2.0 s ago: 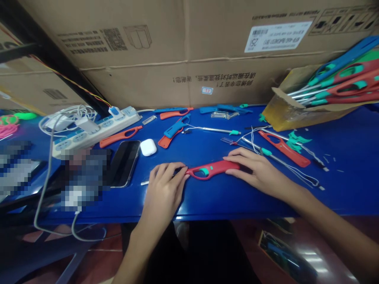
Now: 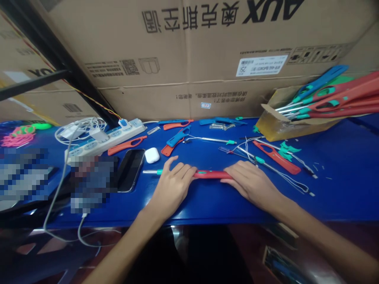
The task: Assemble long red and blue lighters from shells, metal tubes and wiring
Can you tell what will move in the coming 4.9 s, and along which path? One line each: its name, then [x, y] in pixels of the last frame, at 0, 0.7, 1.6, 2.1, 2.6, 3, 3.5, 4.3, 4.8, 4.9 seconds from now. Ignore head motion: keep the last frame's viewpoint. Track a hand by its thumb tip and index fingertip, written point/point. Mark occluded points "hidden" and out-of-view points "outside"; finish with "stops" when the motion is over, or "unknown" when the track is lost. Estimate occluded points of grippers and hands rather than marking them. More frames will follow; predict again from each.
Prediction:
red long lighter with green trigger: [200, 174] [202, 158] [198, 142] [197, 138] [199, 133] [201, 137] [208, 151] [217, 153] stops
left hand: [195, 174]/[197, 171] [197, 157]/[200, 156] [191, 142]/[192, 139] [184, 139]/[186, 135] [186, 140]/[188, 136] [188, 142]/[190, 137] [196, 150]/[196, 142] [195, 151]/[195, 146] [195, 151]/[201, 146] [196, 150]/[203, 146]
right hand: [223, 180]/[225, 176] [210, 162]/[210, 157] [218, 153]/[216, 149] [223, 150]/[216, 138] [224, 141]/[225, 140] [223, 142]/[220, 142] [214, 159]/[212, 153] [214, 157]/[213, 154] [214, 160]/[214, 160] [213, 161]/[214, 164]

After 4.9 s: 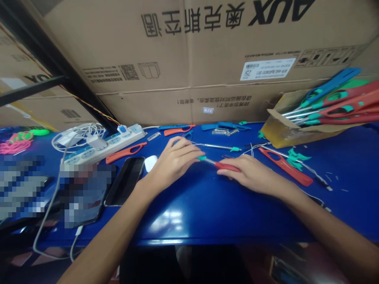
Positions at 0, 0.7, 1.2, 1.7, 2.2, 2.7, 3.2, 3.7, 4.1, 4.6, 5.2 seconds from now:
red long lighter with green trigger: [224, 166] [226, 171] [225, 171] [218, 158] [204, 160] [186, 153] [181, 145] [202, 160] [202, 159] [194, 151] [187, 150]
left hand: [200, 160]/[207, 156] [213, 172]/[211, 166] [216, 174]/[212, 169] [203, 157]/[204, 150] [205, 148]/[220, 151] [184, 134]/[198, 151] [183, 132]/[193, 139] [203, 146]/[213, 157] [202, 145]/[218, 155] [191, 138]/[208, 145] [183, 136]/[198, 145]
right hand: [219, 172]/[219, 174] [216, 177]/[216, 173] [217, 176]/[224, 179] [224, 166]/[220, 159] [214, 163]/[208, 180] [232, 151]/[232, 156] [246, 146]/[245, 149] [335, 173]/[344, 179] [330, 177]/[342, 180] [325, 165]/[326, 164] [192, 177]/[189, 177]

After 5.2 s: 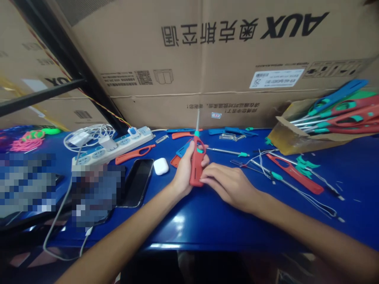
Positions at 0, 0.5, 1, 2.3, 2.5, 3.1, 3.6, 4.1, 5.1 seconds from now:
red long lighter with green trigger: [198, 154] [196, 153] [194, 155] [185, 152] [185, 152] [186, 151] [189, 154] stops
small red and purple screwdriver: [243, 166] [243, 166] [243, 166] [243, 166] [243, 166] [242, 162] [240, 159] [224, 171] [222, 170]
left hand: [194, 140]/[208, 149] [190, 139]/[205, 146] [188, 139]/[203, 147] [180, 138]/[192, 148] [179, 139]/[191, 148] [182, 138]/[192, 146] [186, 142]/[197, 148] [189, 144]/[200, 151] [189, 143]/[198, 151]
right hand: [205, 181]/[200, 181] [207, 182]/[204, 183] [207, 183]/[204, 184] [204, 190]/[196, 181] [205, 190]/[194, 181] [220, 167]/[215, 159] [232, 163]/[232, 160] [235, 172]/[238, 157] [231, 171]/[230, 156]

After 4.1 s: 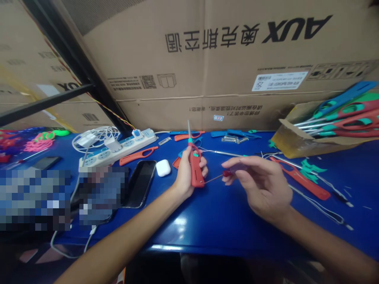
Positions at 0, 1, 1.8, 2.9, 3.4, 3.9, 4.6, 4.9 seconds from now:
right hand: [237, 174]/[240, 159] [233, 173]/[231, 158] [235, 172]/[226, 150] [231, 172]/[222, 148] [230, 170]/[222, 162] [230, 170]/[220, 165] [225, 171]/[231, 178] [224, 172]/[230, 178]

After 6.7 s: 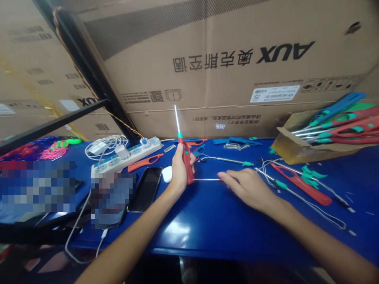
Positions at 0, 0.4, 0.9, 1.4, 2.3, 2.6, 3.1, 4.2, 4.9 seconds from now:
red long lighter with green trigger: [185, 152] [184, 150] [188, 142] [191, 143] [182, 144] [187, 146] [219, 163] [233, 159] [239, 154]
small red and purple screwdriver: [220, 180] [219, 176] [216, 180] [216, 185] [213, 180] [226, 169] hidden [224, 169] [224, 169]
left hand: [183, 140]/[191, 154] [181, 139]/[189, 154] [182, 140]/[191, 156] [185, 143]/[195, 152] [178, 144]/[188, 154] [188, 143]/[191, 151] [223, 166]/[220, 162] [232, 186]/[231, 194] [232, 190]/[232, 193]
right hand: [219, 176]/[226, 186] [219, 182]/[218, 181] [218, 183]/[212, 178] [215, 184]/[211, 186] [214, 175]/[210, 186] [226, 171]/[220, 167] [223, 174]/[216, 163] [238, 164]/[235, 153] [235, 158]/[237, 151]

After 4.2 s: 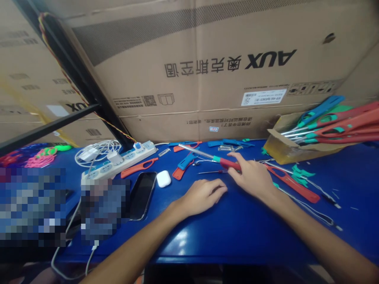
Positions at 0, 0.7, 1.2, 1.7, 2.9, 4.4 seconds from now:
red long lighter with green trigger: [225, 163] [230, 158] hidden hidden [332, 129] [332, 129]
blue lighter shell half: [186, 162] [186, 162] [186, 162] [186, 162] [189, 157] [225, 195]
red lighter shell half: [179, 173] [179, 173] [179, 173] [179, 173] hidden [180, 165]
left hand: [226, 188]/[225, 197] [226, 193]/[227, 195] [226, 193]/[227, 197] [227, 193]/[228, 195] [189, 162]/[190, 160] [205, 163]/[205, 171]

